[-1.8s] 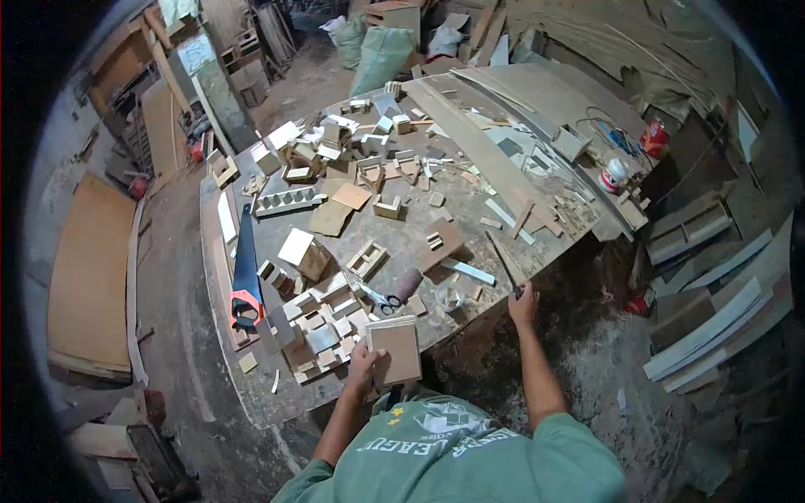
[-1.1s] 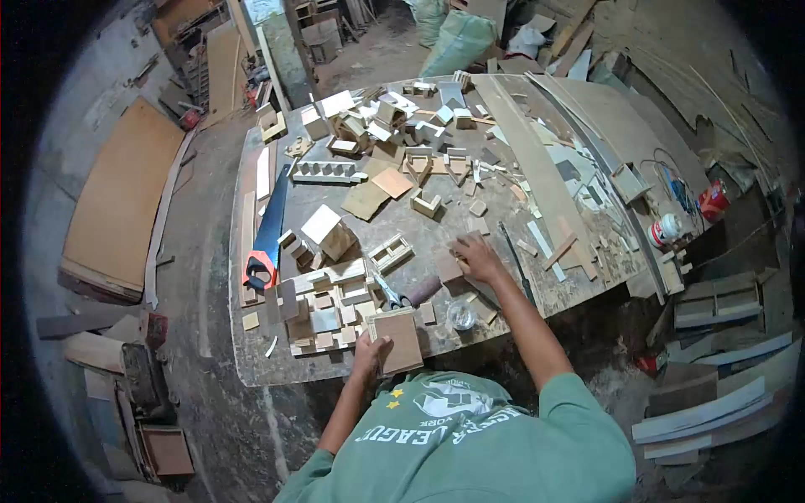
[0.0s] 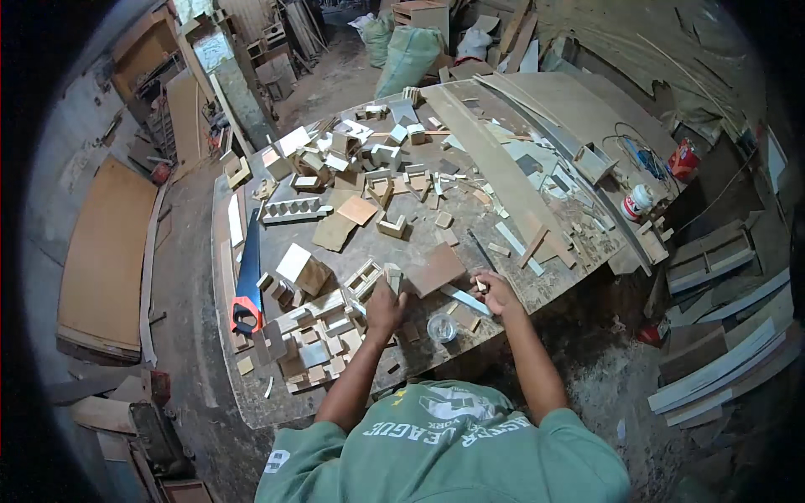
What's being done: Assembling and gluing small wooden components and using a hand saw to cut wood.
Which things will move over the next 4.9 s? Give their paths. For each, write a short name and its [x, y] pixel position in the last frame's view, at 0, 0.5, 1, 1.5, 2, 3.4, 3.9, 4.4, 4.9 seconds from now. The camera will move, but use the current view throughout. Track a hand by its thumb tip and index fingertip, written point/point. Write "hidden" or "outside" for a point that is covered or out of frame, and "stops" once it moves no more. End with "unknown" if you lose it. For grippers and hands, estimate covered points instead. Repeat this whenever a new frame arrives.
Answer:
flat square wooden panel assembly: [394, 284] [390, 255] [417, 244] [411, 249] stops
tiny ridged wooden piece: [481, 284] [476, 292] [491, 293] [490, 296] [495, 302] [430, 261] stops
miniature wooden bed-shaped assembly: [392, 226] [392, 226] [392, 226] [392, 226] [391, 229] [375, 304] [374, 349] [399, 354] [408, 354]
left hand: [404, 293]/[385, 285] [400, 257]/[384, 252] [422, 249]/[411, 231] [407, 229]/[399, 228] [386, 239]/[389, 226] [348, 286]/[376, 283] [348, 336]/[377, 333] [377, 342]/[401, 338] [385, 347]/[413, 340]
right hand: [479, 275]/[475, 273] [475, 280]/[474, 280] [487, 282]/[483, 281] [486, 281]/[485, 283] [494, 288]/[490, 293] [438, 269]/[431, 264] [439, 272]/[430, 255] [453, 320]/[445, 317] [441, 325]/[438, 319]

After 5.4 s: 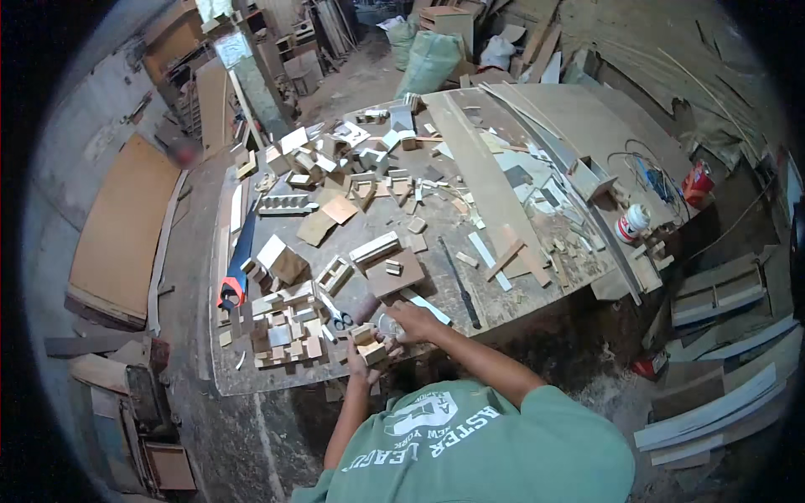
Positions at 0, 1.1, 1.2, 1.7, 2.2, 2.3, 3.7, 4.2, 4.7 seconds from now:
miniature wooden bed-shaped assembly: [369, 346] [400, 326] [399, 327] [416, 329] [461, 321] [465, 320] [457, 322] [459, 325] [468, 321]
small clear plastic cup: [391, 326] [445, 263] stops
white glue jar with red label: [631, 223] [631, 223] [631, 223] [631, 223] [631, 223] [637, 226] [496, 296] stops
left hand: [349, 333]/[378, 331] [384, 315]/[406, 317] [386, 312]/[409, 317] [407, 310]/[430, 320] [452, 301]/[475, 309] [453, 303]/[476, 309] [436, 307]/[467, 306] [437, 308]/[465, 308] [448, 304]/[478, 304]
right hand: [400, 336]/[389, 308] [447, 286]/[469, 246] [454, 293]/[478, 256] [543, 284]/[571, 270] [635, 224]/[664, 224] [634, 221]/[662, 221] [494, 314]/[501, 277] [513, 300]/[513, 292] [507, 297]/[507, 292]

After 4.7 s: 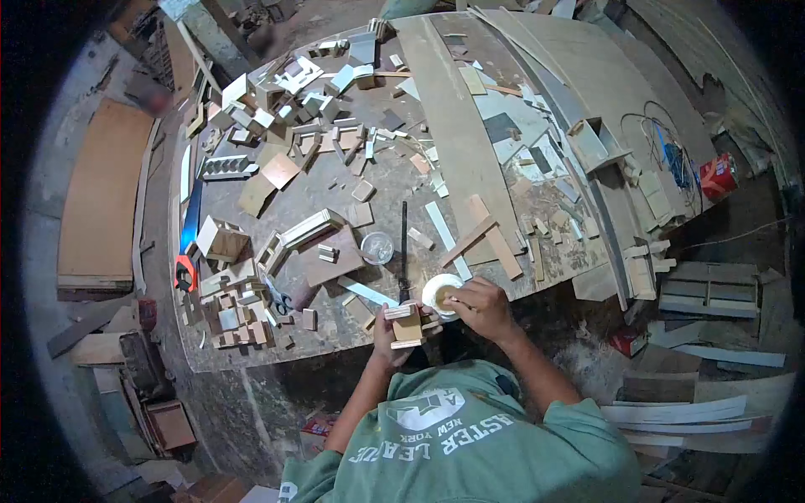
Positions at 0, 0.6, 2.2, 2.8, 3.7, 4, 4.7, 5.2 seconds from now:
thin wooden glue stick: hidden hidden [465, 296] [487, 294] [451, 297] [451, 294] [462, 296] [475, 300]
right hand: [453, 305]/[453, 298] [446, 300]/[446, 295] [473, 297]/[473, 282] [512, 288]/[512, 275] [454, 298]/[463, 295] [454, 297]/[468, 295] [472, 302]/[471, 293] [487, 301]/[489, 288]

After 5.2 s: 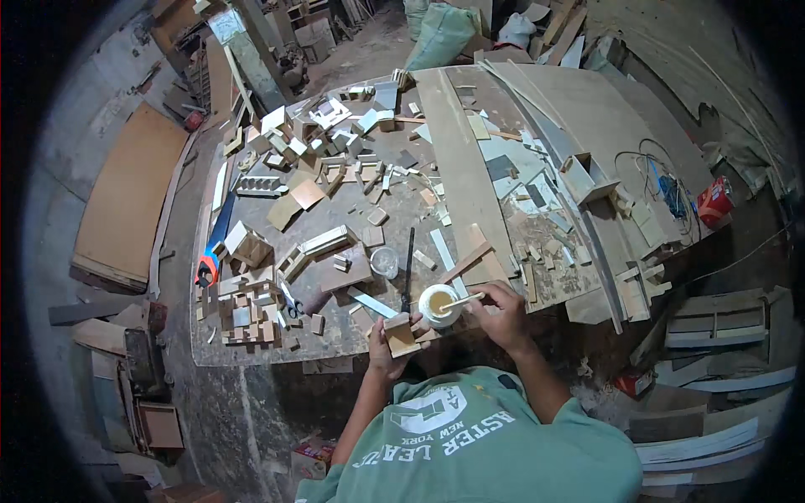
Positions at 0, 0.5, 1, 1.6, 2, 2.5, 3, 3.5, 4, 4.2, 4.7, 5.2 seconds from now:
miniature wooden bed-shaped assembly: [400, 336] [399, 328] [416, 320] [425, 323] [426, 324] [429, 322] [433, 319] [431, 319] [426, 318] [425, 316] [424, 318] [416, 314]
thin wooden glue stick: [463, 301] [490, 282] [478, 292] [472, 296] [470, 294] [476, 295] [478, 293] [482, 291] [475, 305] [469, 306] [472, 306] [475, 299]
left hand: [377, 319]/[409, 316] [376, 312]/[405, 310] [393, 297]/[428, 296] [404, 298]/[437, 298] [403, 299]/[439, 300] [408, 300]/[437, 300] [411, 297]/[442, 297] [411, 295]/[442, 295] [404, 295]/[438, 296] [402, 292]/[437, 294] [402, 293]/[434, 295] [397, 291]/[425, 290]
right hand: [474, 302]/[475, 290] [533, 268]/[527, 268] [524, 275]/[520, 279] [510, 282]/[507, 287] [508, 284]/[506, 287] [517, 283]/[513, 288] [521, 283]/[519, 280] [516, 287]/[513, 280] [507, 305]/[508, 299] [498, 312]/[490, 303] [492, 311]/[486, 303] [511, 302]/[505, 300]

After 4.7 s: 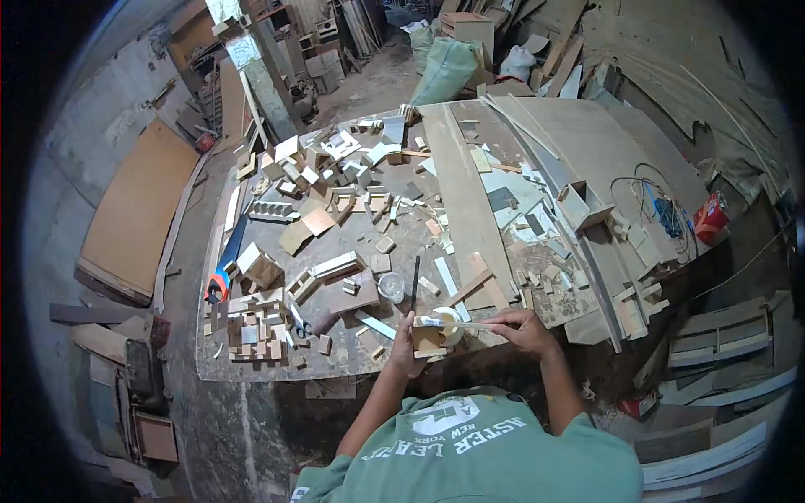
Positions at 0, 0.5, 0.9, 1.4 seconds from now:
miniature wooden bed-shaped assembly: [429, 337] [421, 334] [421, 317] [425, 313]
thin wooden glue stick: [474, 326] [477, 319] [464, 305] [453, 308]
left hand: [409, 313]/[438, 316] [404, 312]/[430, 312] [396, 306]/[416, 296] [407, 308]/[417, 298]
right hand: [493, 330]/[487, 323] [510, 322]/[505, 320] [487, 322]/[481, 318] [477, 323]/[470, 314]

